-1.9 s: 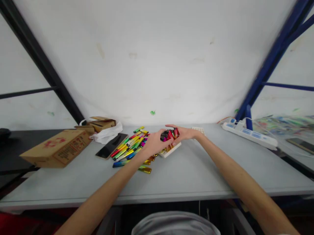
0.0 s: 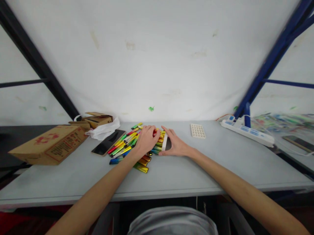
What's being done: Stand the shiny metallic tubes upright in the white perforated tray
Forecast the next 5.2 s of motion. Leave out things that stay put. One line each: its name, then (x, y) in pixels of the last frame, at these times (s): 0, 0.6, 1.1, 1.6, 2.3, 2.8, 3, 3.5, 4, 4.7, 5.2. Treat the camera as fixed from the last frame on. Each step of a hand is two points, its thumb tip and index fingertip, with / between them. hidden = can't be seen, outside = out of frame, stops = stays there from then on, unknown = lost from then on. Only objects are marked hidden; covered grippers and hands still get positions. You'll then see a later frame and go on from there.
left hand: (158, 130)/(157, 135) (145, 131)/(145, 135) (162, 137)/(164, 132) (164, 135)/(166, 130) (155, 133)/(154, 134) (163, 135)/(165, 131) (164, 136)/(165, 130) (159, 133)/(158, 131) (164, 138)/(164, 140) (163, 137)/(165, 136) (161, 136)/(163, 135)

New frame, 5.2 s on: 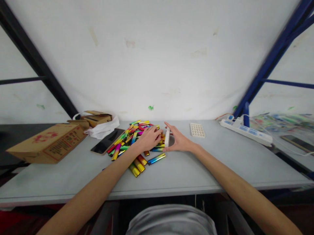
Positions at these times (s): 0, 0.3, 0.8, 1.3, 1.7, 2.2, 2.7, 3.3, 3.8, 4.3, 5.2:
white perforated tray: (167, 138) (167, 138) (173, 134) (185, 123) (190, 121) (185, 122) stops
white perforated tray: (197, 130) (197, 130) (197, 130) (197, 130) (197, 130) (197, 130) (194, 120) (193, 116) (172, 135) (174, 134) (176, 131)
left hand: (161, 135)/(162, 134) (165, 142)/(166, 139) (165, 141)/(164, 139) (163, 137)/(163, 136) (163, 138)/(164, 138) (163, 139)/(163, 139) (163, 139)/(163, 139) (155, 130)/(156, 129) (146, 133)/(146, 132) (154, 136)/(156, 136) (158, 119)/(157, 122)
right hand: (163, 152)/(165, 122) (164, 153)/(165, 121) (170, 147)/(171, 118) (179, 129)/(185, 117) (183, 122)/(196, 113) (186, 129)/(192, 121) (191, 126)/(196, 114) (190, 119)/(194, 114) (181, 144)/(181, 135) (179, 145)/(177, 128) (180, 138)/(179, 124)

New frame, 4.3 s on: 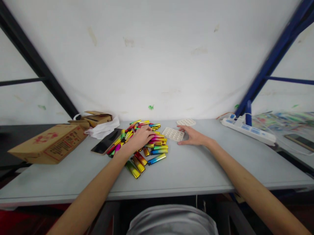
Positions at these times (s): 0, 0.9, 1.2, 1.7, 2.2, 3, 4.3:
magenta and gold metallic tube: hidden (155, 126) (162, 125) (159, 127) (166, 121) (181, 126) (179, 126)
left hand: (154, 136)/(156, 136) (157, 119)/(157, 121) (165, 118)/(166, 127) (162, 124)/(160, 131) (169, 118)/(168, 121) (182, 124)/(183, 123) (163, 126)/(163, 126)
right hand: (179, 145)/(177, 127) (180, 138)/(179, 123) (180, 141)/(178, 124) (180, 142)/(178, 124) (182, 142)/(180, 124) (181, 142)/(181, 121) (177, 141)/(177, 130)

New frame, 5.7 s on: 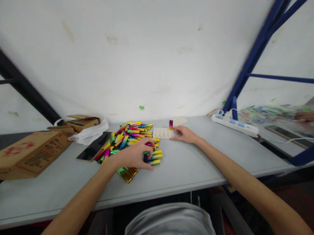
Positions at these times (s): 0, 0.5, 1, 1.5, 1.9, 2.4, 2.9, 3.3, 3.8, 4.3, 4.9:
blue and gold metallic tube: (153, 163) (148, 135) (149, 121) (160, 129) (158, 130) (161, 127) (171, 127) stops
blue and gold metallic tube: hidden hidden hidden hidden hidden hidden hidden hidden hidden (122, 135) (125, 121)
left hand: (152, 168)/(148, 160) (149, 134)/(152, 141) (158, 117)/(155, 126) (169, 125)/(160, 135) (165, 128)/(159, 136) (168, 126)/(163, 128) (174, 126)/(174, 124) (175, 128)/(174, 123) (159, 128)/(158, 126) (126, 140)/(120, 141) (132, 122)/(131, 121)

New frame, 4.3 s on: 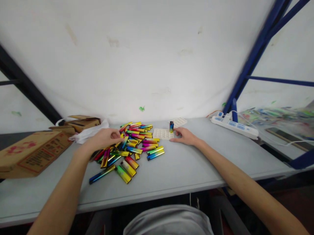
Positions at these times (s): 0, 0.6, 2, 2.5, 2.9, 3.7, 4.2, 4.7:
blue and gold metallic tube: (122, 136) (125, 122) (156, 131) (168, 129) (171, 129) stops
silver and gold metallic tube: hidden hidden hidden hidden hidden hidden (128, 138) (129, 127)
left hand: (126, 140)/(120, 141) (132, 123)/(131, 122) (158, 126)/(158, 135) (172, 127)/(170, 126) (172, 129)/(173, 126) (142, 135)/(140, 136) (133, 142)/(133, 141) (137, 129)/(136, 128)

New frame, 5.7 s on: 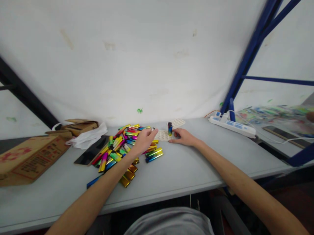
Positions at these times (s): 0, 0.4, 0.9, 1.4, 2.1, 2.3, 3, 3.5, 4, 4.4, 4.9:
silver and gold metallic tube: (151, 131) (152, 132) (157, 132) (170, 132) (170, 132) (170, 132) (170, 132) (170, 132) (170, 132) (170, 132) hidden
magenta and gold metallic tube: (145, 151) (145, 151) (145, 151) (145, 151) (145, 151) (146, 150) (144, 129) (154, 130) (153, 134) (152, 133) (170, 130)
left hand: (157, 130)/(151, 138) (158, 130)/(153, 139) (163, 127)/(162, 132) (171, 130)/(172, 130) (156, 137)/(156, 137) (147, 149)/(146, 149) (149, 133)/(149, 131) (160, 127)/(159, 133) (155, 130)/(154, 138) (154, 129)/(154, 137) (170, 126)/(169, 128)

